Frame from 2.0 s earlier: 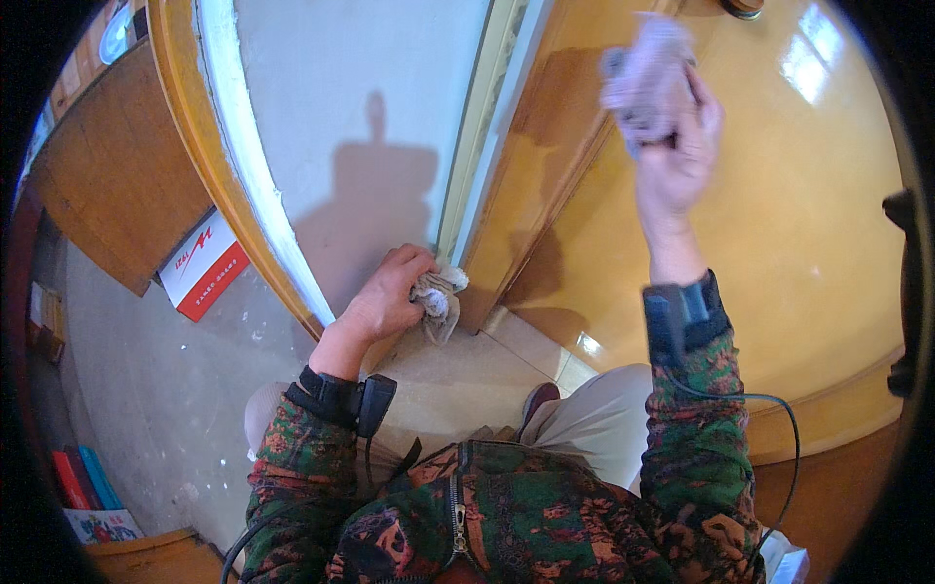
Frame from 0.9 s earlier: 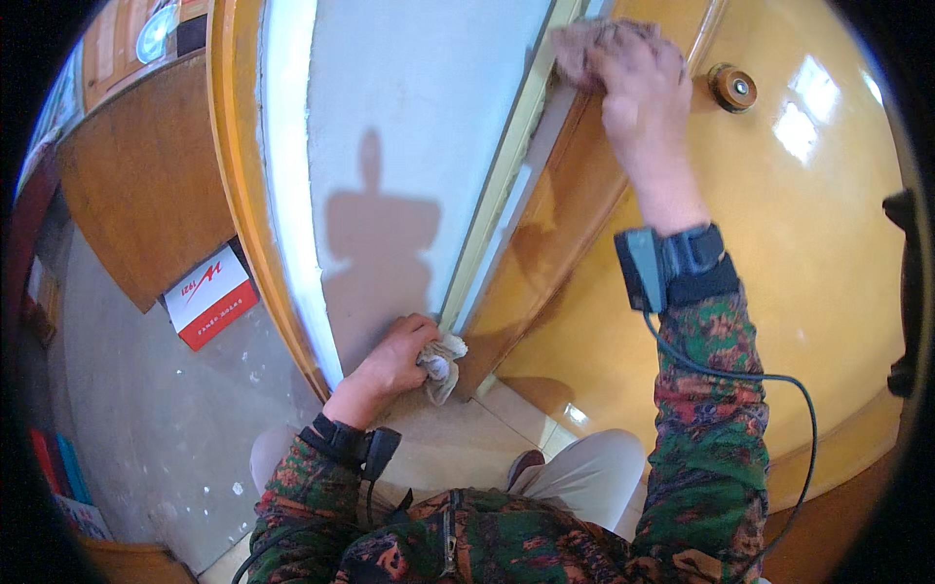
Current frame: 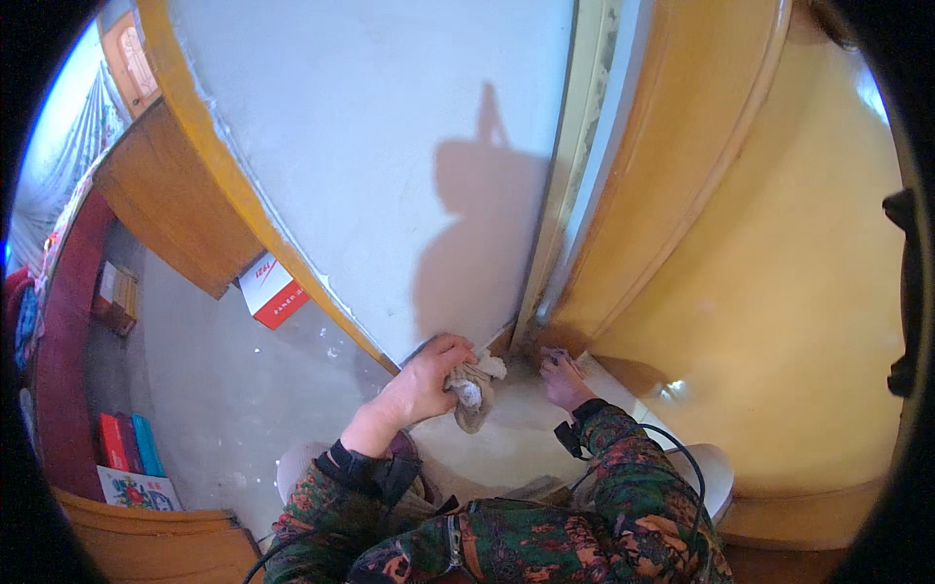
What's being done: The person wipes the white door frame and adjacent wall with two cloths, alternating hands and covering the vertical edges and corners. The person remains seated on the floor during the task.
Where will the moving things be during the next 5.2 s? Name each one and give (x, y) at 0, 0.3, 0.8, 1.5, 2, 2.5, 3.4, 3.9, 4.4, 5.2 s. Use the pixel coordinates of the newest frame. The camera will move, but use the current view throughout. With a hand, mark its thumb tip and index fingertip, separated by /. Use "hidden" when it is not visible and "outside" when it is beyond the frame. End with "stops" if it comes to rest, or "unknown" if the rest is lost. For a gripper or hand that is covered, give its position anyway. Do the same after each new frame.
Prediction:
off-white cloth: (473, 388) (477, 388) (479, 374) (324, 349) (337, 291) (339, 289) (337, 287) (334, 285) (337, 285) (369, 350)
pink cloth: (555, 358) (547, 362) (531, 353) (493, 329) (542, 180) outside outside (605, 180) (555, 304) (563, 350)
left hand: (453, 394)/(474, 361) (456, 393)/(475, 360) (457, 391)/(478, 347) (317, 369)/(307, 308) (350, 311)/(311, 275) (347, 302)/(308, 273) (353, 300)/(308, 271) (353, 297)/(307, 270) (352, 296)/(309, 268) (371, 357)/(347, 343)
right hand: (565, 362)/(554, 350) (535, 373)/(533, 363) (484, 340)/(474, 335) (501, 305)/(496, 292) (533, 189)/(539, 172) (555, 13)/(547, 3) (646, 1)/outside (586, 234)/(586, 198) (547, 335)/(546, 323) (584, 363)/(569, 357)

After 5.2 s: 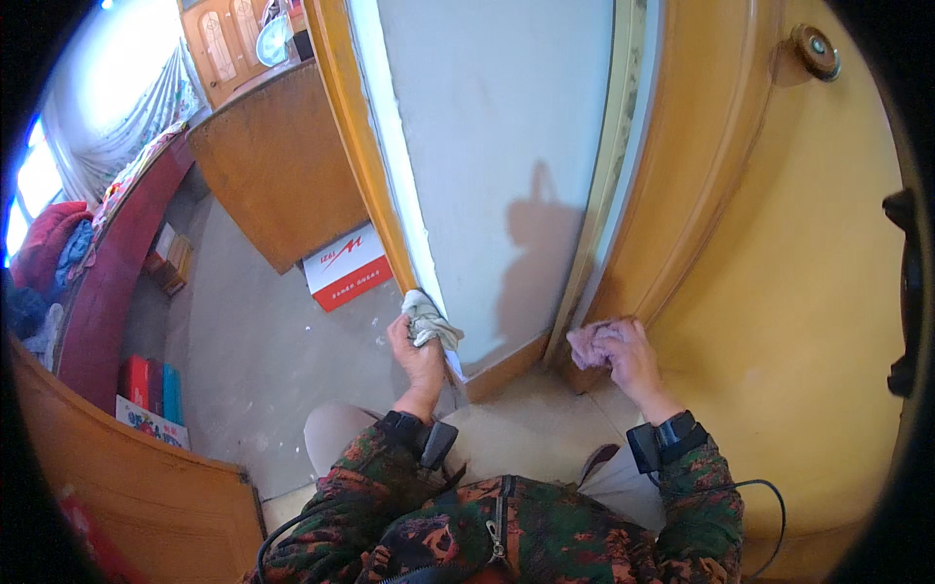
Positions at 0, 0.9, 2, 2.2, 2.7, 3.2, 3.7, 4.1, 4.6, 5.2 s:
off-white cloth: (428, 321) (420, 331) (327, 150) (326, 66) (325, 0) (314, 54) (375, 58) (421, 249) (400, 198) outside
pink cloth: (596, 343) (586, 363) stops
left hand: (428, 328)/(410, 312) (417, 332)/(408, 317) (324, 174)/(309, 142) (321, 98)/(305, 62) (303, 39)/outside (301, 73)/(293, 20) (353, 81)/(380, 22) (412, 249)/(420, 216) (390, 203)/(386, 167) outside
right hand: (613, 358)/(601, 349) (602, 367)/(597, 367) stops

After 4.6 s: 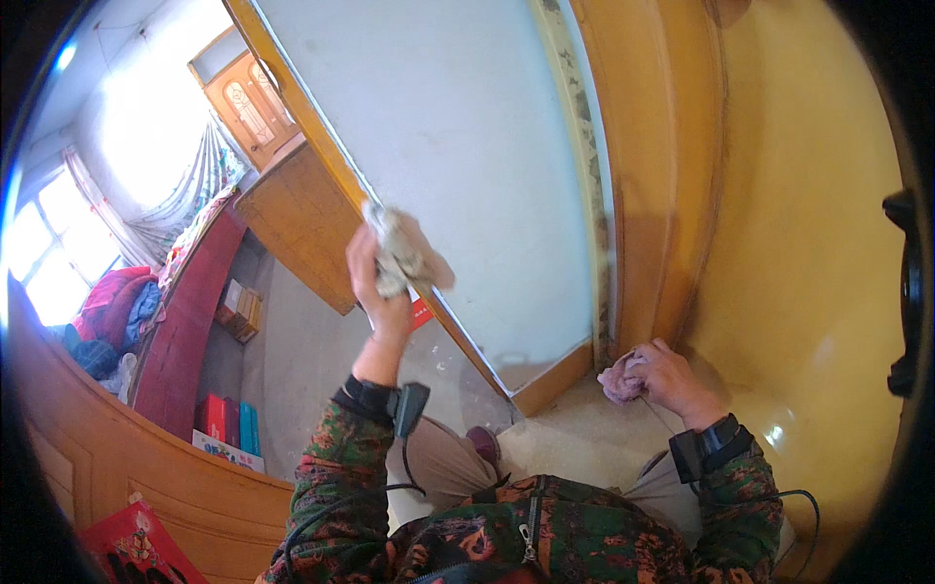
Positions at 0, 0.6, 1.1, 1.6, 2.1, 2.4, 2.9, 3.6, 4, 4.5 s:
off-white cloth: (402, 251) (319, 70) (392, 236) (323, 145) (323, 152) (404, 268) (485, 362) (514, 395) (495, 380) (417, 288)
pink cloth: (622, 378) (621, 380) (623, 378) (624, 380) (626, 380) (626, 383) (634, 387) (638, 392) (624, 388) (621, 387)
left hand: (395, 255)/(383, 228) (307, 101)/(295, 54) (384, 248)/(378, 211) (321, 168)/(307, 132) (321, 179)/(309, 145) (403, 277)/(387, 253) (486, 370)/(472, 356) (510, 394)/(515, 392) (495, 374)/(501, 371) (415, 283)/(421, 267)

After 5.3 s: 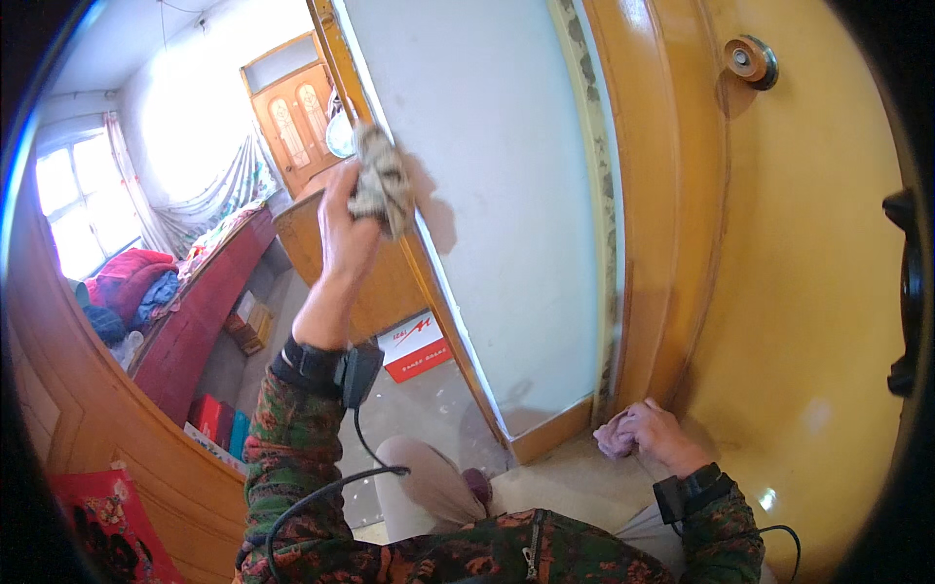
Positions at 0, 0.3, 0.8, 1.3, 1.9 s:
off-white cloth: (381, 180) (405, 133) (469, 322) (491, 378) (435, 299)
pink cloth: (614, 435) (614, 436) (617, 436) (623, 438) (477, 181)
left hand: (378, 201)/(375, 161) (405, 168)/(400, 112) (480, 340)/(474, 306) (492, 405)/(498, 371) (430, 306)/(418, 279)
right hand: (628, 437)/(623, 437) (629, 438)/(625, 436) (635, 443)/(627, 437) (638, 447)/(630, 441) (520, 193)/(488, 175)

